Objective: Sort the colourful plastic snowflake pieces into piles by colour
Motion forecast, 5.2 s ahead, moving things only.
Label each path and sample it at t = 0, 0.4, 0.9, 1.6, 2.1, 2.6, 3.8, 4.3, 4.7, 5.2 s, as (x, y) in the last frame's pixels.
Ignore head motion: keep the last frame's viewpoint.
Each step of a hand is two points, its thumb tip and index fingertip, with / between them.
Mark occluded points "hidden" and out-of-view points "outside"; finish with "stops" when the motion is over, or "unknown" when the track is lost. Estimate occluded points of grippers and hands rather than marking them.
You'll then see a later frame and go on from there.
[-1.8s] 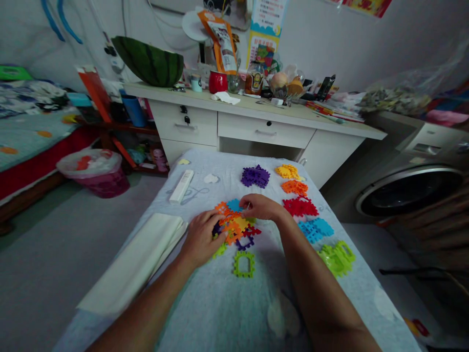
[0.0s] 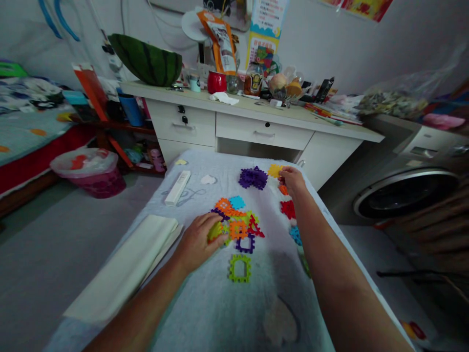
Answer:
yellow plastic piece: (275, 171) (291, 168) (289, 170) hidden hidden hidden hidden hidden hidden hidden
red triangular plastic piece: (254, 228) (254, 228) (254, 228) (252, 235) (259, 229) (297, 212) hidden hidden hidden hidden
solid lime green square piece: (251, 218) (251, 218) (251, 218) (251, 218) (251, 218) (251, 218) (251, 224) (254, 222) (262, 224) (261, 225)
left hand: (225, 235)/(224, 220) (228, 240)/(227, 224) (230, 244)/(228, 225) (214, 239)/(227, 221) (216, 235)/(223, 220) (217, 234)/(223, 221) (220, 238)/(223, 219) (220, 238)/(224, 219) (226, 240)/(227, 221) (225, 242)/(227, 226)
right hand: (277, 172)/(282, 170) (294, 169)/(297, 165) (295, 172)/(300, 167) (254, 224)/(251, 219) (259, 231)/(258, 223) (301, 211)/(300, 210) (254, 231)/(246, 217) (257, 219)/(255, 224) (260, 222)/(262, 211) (258, 230)/(259, 218)

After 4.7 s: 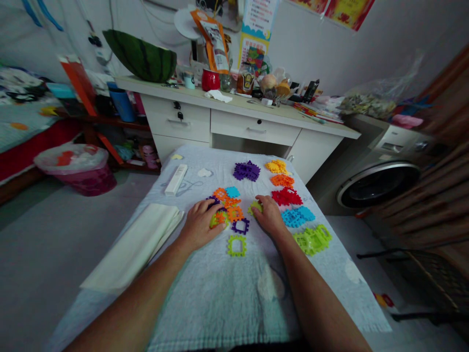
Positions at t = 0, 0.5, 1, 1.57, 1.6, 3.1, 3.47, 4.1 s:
solid lime green square piece: (255, 208) (255, 210) (274, 204) (311, 228) (311, 231) (301, 244) hidden hidden
orange square plastic piece: (235, 213) (235, 213) (235, 213) (235, 213) (235, 213) (242, 214) (263, 191) (280, 179)
right hand: (253, 208)/(255, 199) (252, 215)/(253, 205) (270, 210)/(269, 198) (315, 237)/(302, 217) (316, 240)/(302, 219) (239, 222)/(240, 210) (260, 198)/(262, 190) (284, 178)/(287, 175)

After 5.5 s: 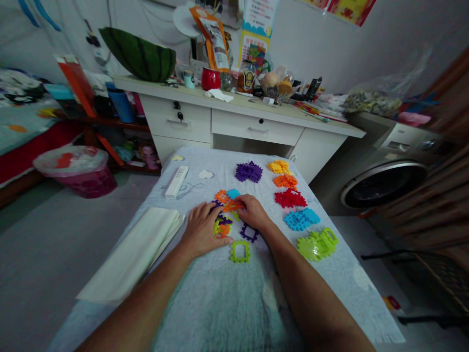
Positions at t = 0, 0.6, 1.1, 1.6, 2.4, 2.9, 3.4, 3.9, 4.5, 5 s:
orange triangular plastic piece: (232, 205) (239, 195) (272, 174) (277, 178) (275, 180) (275, 180) (275, 180) hidden hidden hidden
small orange square frame piece: (221, 197) (221, 197) (221, 197) (221, 197) (221, 197) (222, 195) (227, 197) (231, 199) (231, 200) (234, 205)
left hand: (230, 239)/(224, 210) (227, 233)/(224, 211) (227, 231)/(224, 211) (226, 230)/(224, 212) stops
right hand: (240, 210)/(233, 203) (247, 198)/(247, 198) (279, 175)/(275, 175) (283, 179)/(280, 180) (236, 204)/(232, 194) (232, 208)/(219, 197) (228, 206)/(226, 201) (231, 208)/(230, 197) stops

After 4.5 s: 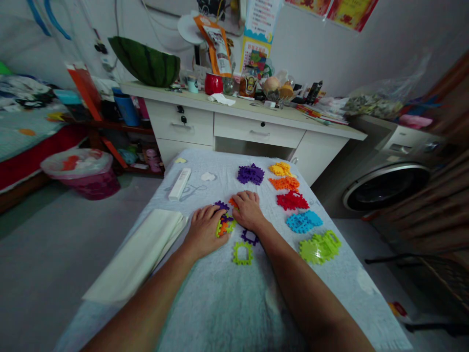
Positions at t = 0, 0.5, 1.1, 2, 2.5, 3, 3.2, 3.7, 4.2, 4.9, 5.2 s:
small orange square frame piece: (233, 202) (236, 207) (238, 204) (241, 200) (241, 199) (243, 199) (241, 198) (246, 190) (275, 166) (288, 176) (287, 179)
right hand: (234, 210)/(231, 198) (234, 209)/(232, 197) (231, 205)/(227, 197) (247, 194)/(242, 194) (247, 196)/(242, 195) (246, 200)/(243, 199) (247, 198)/(243, 196) (253, 189)/(247, 186) (282, 167)/(278, 163) (294, 178)/(292, 174) (292, 182)/(290, 177)

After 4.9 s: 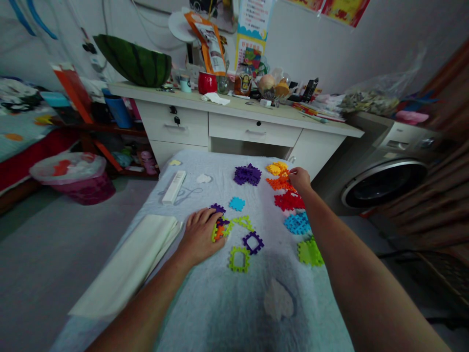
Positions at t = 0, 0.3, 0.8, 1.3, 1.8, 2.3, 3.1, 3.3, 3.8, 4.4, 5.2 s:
light blue square piece: (237, 203) (237, 203) (237, 203) (237, 204) (264, 209) (312, 219) hidden hidden hidden hidden hidden
lime green triangular piece: (244, 222) (244, 222) (244, 222) (244, 222) (244, 222) (244, 222) (246, 222) (244, 221) (250, 218) (253, 219) (332, 241)
right hand: (291, 178)/(289, 173) (289, 181)/(288, 177) (281, 177)/(277, 174) (235, 211)/(236, 201) (267, 215)/(259, 203) (308, 223)/(307, 213) (248, 229)/(245, 219) (247, 230)/(242, 218) (259, 220)/(252, 216) (263, 220)/(256, 215) (330, 242)/(325, 242)

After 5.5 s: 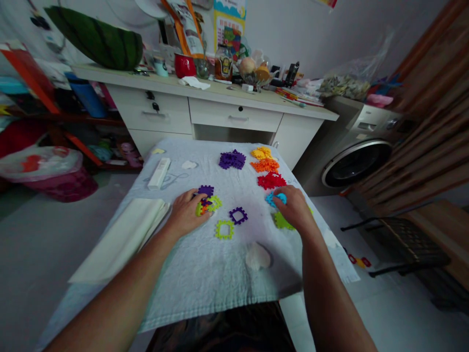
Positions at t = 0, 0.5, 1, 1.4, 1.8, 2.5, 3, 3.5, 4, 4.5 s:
purple square frame piece: (238, 215) (239, 214) (242, 202) (245, 200) (244, 198) (232, 169) (233, 162) (229, 162) (229, 162) hidden
solid purple square piece: (206, 191) (208, 192) (214, 196) (214, 194) (214, 194) (214, 194) (214, 194) (214, 194) (218, 192) (240, 169)
right hand: (275, 198)/(272, 196) (235, 223)/(233, 210) (243, 207)/(237, 201) (252, 196)/(248, 194) (248, 198)/(247, 194) (236, 169)/(236, 165) (234, 164)/(235, 159) (220, 180)/(217, 178) (221, 189)/(218, 186) (241, 166)/(242, 164)

